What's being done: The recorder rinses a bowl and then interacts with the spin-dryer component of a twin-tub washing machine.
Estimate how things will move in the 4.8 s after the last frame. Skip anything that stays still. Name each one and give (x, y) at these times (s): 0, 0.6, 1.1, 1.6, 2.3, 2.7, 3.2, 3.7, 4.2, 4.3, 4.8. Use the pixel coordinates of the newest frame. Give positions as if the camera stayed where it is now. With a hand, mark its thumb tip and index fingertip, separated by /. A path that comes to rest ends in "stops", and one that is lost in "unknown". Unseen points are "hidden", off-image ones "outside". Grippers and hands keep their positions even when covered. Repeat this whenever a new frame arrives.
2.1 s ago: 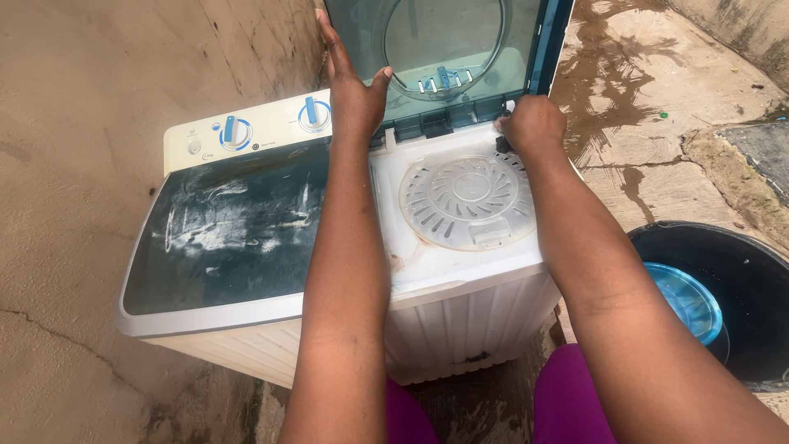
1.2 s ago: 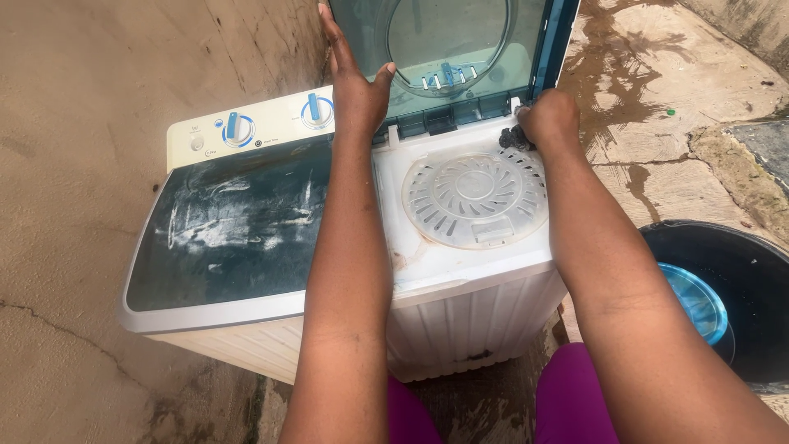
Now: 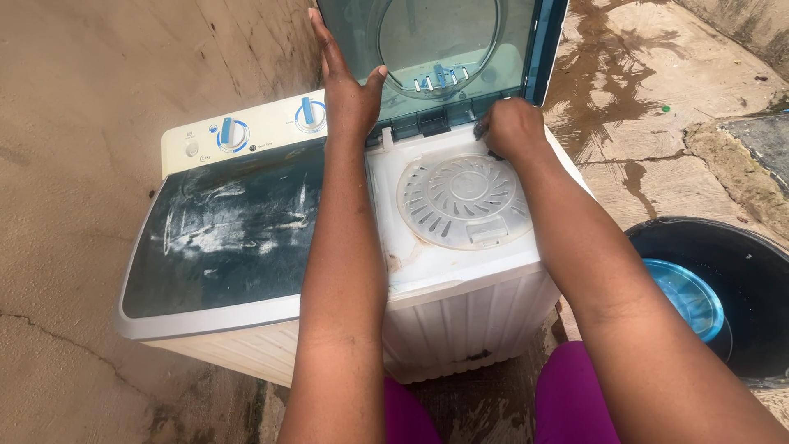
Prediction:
dark scouring pad: (486, 138) (469, 130) (463, 131) (457, 131) (492, 144) (494, 145) (483, 146) (472, 147) (488, 143) (486, 143) (476, 140)
right hand: (493, 136)/(489, 125) (478, 133)/(467, 126) (465, 127)/(454, 124) (463, 135)/(459, 135) (496, 116)/(487, 116) (497, 119)/(494, 117) (467, 123)/(460, 122) (469, 128)/(470, 123) (499, 115)/(496, 118) (500, 112)/(497, 116) (483, 117)/(477, 116)

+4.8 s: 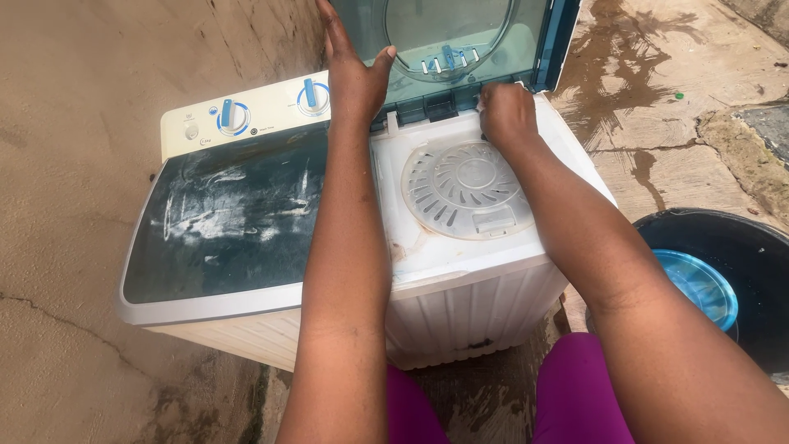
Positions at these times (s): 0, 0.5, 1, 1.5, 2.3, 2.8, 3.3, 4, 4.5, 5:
dark scouring pad: (483, 127) (467, 135) (485, 132) (478, 117) (467, 116) hidden hidden hidden (467, 114) (448, 116)
left hand: (388, 53)/(318, 5) (388, 54)/(319, 8) (390, 54)/(321, 6) (387, 54)/(317, 4) (390, 54)/(320, 9) (388, 56)/(316, 6) (389, 60)/(320, 14) (378, 69)/(373, 69) (380, 67)/(373, 66) (389, 52)/(346, 21)
right hand: (491, 104)/(485, 103) (466, 113)/(465, 106) (486, 112)/(494, 107) (488, 132)/(478, 122) (477, 124)/(467, 113) (502, 111)/(502, 110) (519, 110)/(516, 107) (477, 135)/(466, 130) (487, 95)/(472, 97) (456, 133)/(450, 107)

